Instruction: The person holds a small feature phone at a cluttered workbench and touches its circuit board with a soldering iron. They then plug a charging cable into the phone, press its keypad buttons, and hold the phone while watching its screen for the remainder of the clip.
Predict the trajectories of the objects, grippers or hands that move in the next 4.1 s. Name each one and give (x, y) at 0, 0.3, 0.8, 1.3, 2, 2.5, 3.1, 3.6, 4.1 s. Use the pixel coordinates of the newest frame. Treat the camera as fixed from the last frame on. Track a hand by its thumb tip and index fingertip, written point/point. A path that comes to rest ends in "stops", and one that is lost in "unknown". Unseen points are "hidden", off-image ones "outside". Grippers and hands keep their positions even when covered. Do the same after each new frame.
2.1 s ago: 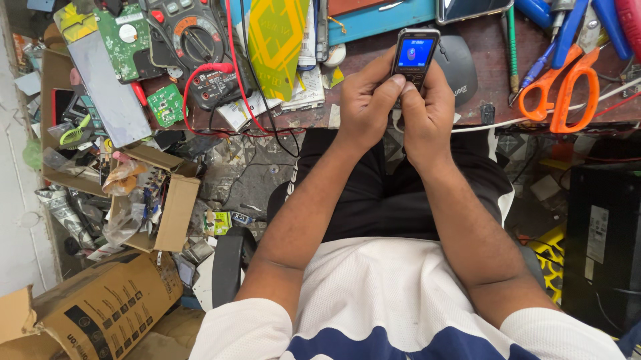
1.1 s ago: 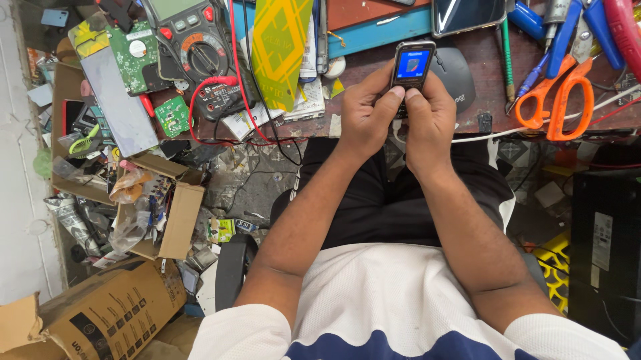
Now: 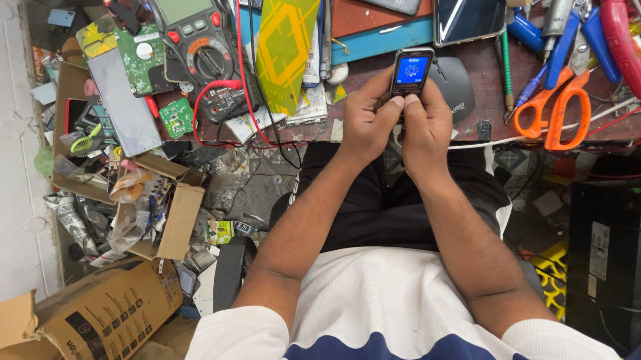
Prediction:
left hand: (398, 99)/(404, 63) (397, 98)/(405, 63) (394, 98)/(404, 66) (388, 98)/(403, 65) (394, 98)/(405, 68) (393, 96)/(406, 68) (394, 97)/(404, 65) (394, 98)/(404, 66) (384, 92)/(401, 67)

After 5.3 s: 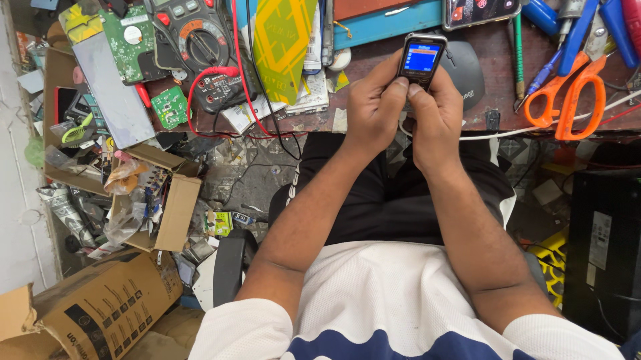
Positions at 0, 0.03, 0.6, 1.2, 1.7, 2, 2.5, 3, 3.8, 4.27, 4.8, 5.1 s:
right hand: (416, 87)/(405, 71) (416, 87)/(405, 71) (417, 89)/(407, 69) (418, 90)/(408, 69) (429, 78)/(409, 65) (429, 79)/(409, 65) (416, 87)/(407, 68) (419, 87)/(407, 69) (415, 90)/(406, 71) (417, 88)/(407, 67) (419, 83)/(406, 68) (414, 85)/(405, 67)

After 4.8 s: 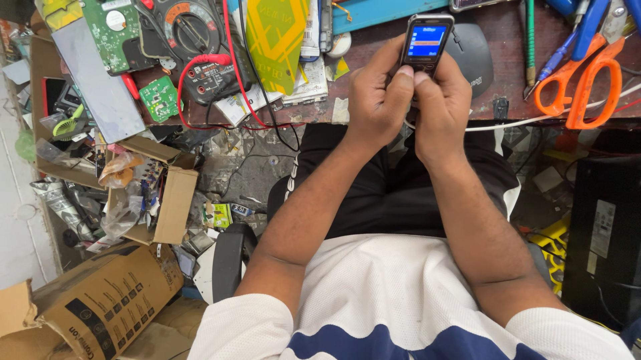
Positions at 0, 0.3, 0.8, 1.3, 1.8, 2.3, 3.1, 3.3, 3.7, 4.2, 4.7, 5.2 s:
right hand: (424, 71)/(410, 55) (418, 73)/(409, 54) (433, 66)/(412, 53) (434, 63)/(414, 50) (436, 60)/(414, 48) (436, 58)/(413, 47) (417, 68)/(412, 48) (410, 71)/(409, 54) (411, 70)/(409, 50) (418, 72)/(412, 54) (421, 72)/(412, 50) (431, 70)/(414, 47)

